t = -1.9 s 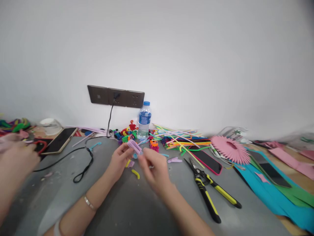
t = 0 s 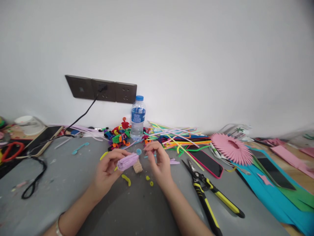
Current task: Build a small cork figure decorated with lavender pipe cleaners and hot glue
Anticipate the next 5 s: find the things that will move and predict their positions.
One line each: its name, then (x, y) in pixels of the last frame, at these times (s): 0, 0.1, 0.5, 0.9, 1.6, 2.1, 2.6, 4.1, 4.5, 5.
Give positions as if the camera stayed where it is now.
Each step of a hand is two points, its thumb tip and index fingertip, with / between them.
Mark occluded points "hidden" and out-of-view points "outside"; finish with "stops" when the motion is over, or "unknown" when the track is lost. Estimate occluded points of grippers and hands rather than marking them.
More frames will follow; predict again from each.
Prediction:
lavender pipe cleaner bundle: (128, 161) (127, 160) (127, 159) (127, 159) (126, 158) (126, 157) (125, 157) (129, 159) (129, 164) (130, 168)
left hand: (125, 164)/(125, 160) (124, 164)/(124, 159) (126, 163)/(126, 157) (125, 163)/(124, 156) (124, 162)/(124, 154) (124, 161)/(123, 154) (124, 161)/(123, 154) (130, 163)/(128, 158) (127, 166)/(130, 162) (127, 171)/(133, 167)
right hand: (150, 151)/(146, 153) (153, 149)/(148, 151) (139, 159)/(138, 160) (145, 151)/(144, 155) (149, 152)/(149, 155) (145, 152)/(146, 150) (145, 152)/(146, 153) (138, 158)/(135, 161) (138, 163)/(133, 165) (138, 167)/(131, 168)

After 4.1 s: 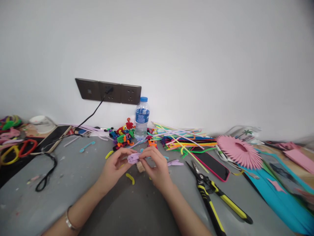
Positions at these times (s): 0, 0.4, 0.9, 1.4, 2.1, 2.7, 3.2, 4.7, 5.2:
lavender pipe cleaner bundle: (133, 158) (134, 163) (134, 166) (135, 166) (134, 163) (135, 157) (135, 156) (126, 146) (125, 145)
pink hot glue gun: hidden hidden hidden (59, 159) (59, 159) (59, 159) (59, 159) (66, 151) (52, 147)
left hand: (134, 161)/(133, 157) (132, 164)/(134, 161) (132, 169)/(138, 166) (131, 169)/(138, 166) (130, 164)/(136, 161) (129, 160)/(135, 154) (132, 161)/(135, 154) (126, 149)/(125, 147) (125, 147)/(124, 146)
right hand: (142, 157)/(139, 160) (142, 162)/(137, 163) (141, 166)/(136, 166) (141, 166)/(135, 166) (142, 161)/(138, 164) (142, 157)/(139, 161) (141, 157)/(140, 160) (27, 173)/(52, 168) (39, 167)/(58, 149)

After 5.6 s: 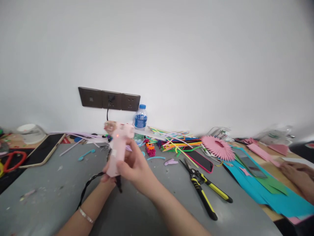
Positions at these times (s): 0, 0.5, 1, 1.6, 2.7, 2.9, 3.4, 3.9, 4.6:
pink hot glue gun: (119, 139) (167, 163) (162, 171) (159, 170) (160, 170) (161, 170) (163, 171) (166, 172) (161, 171)
right hand: (115, 160)/(118, 150) (164, 173)/(156, 167) (159, 178)/(146, 179) (155, 177)/(143, 181) (156, 179)/(148, 187) (157, 179)/(150, 187) (158, 179)/(152, 189) (160, 179)/(152, 188) (154, 180)/(152, 193)

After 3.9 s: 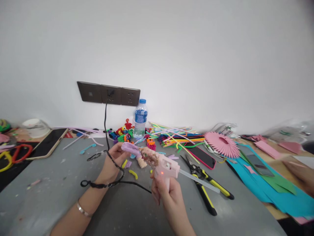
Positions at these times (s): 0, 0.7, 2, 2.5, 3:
right hand: (158, 174)/(150, 182) (152, 175)/(150, 187) (158, 175)/(150, 185) (155, 174)/(153, 189) (156, 176)/(157, 191)

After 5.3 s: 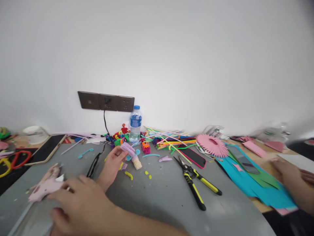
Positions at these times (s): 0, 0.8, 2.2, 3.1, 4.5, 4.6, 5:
pink hot glue gun: (47, 187) (66, 178) (66, 178) (66, 178) hidden hidden hidden
short lavender pipe cleaner piece: (167, 159) (170, 163) (139, 145) (135, 149) hidden hidden hidden
left hand: (129, 151)/(127, 150) (130, 153)/(128, 150) (130, 153)/(127, 152) (131, 155)/(128, 154) stops
right hand: (51, 215)/(49, 205) (172, 164)/(170, 165) (137, 148)/(139, 149) (134, 152)/(136, 152) stops

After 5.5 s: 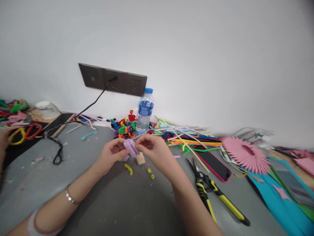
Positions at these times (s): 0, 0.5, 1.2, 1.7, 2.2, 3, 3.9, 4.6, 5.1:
lavender pipe cleaner bundle: (131, 147) (130, 144) (130, 144) (131, 146) (131, 145) (130, 148) (135, 142) (132, 148) (132, 148)
short lavender pipe cleaner piece: (177, 157) (177, 157) (173, 152) (164, 140) (136, 146) hidden hidden hidden hidden
right hand: (137, 147)/(136, 149) (173, 140)/(173, 145) (176, 156)/(176, 156) (162, 141)/(163, 143) (134, 149)/(139, 149) (134, 151)/(134, 146) (135, 146)/(134, 140) (132, 148)/(131, 146) (130, 148)/(130, 146)

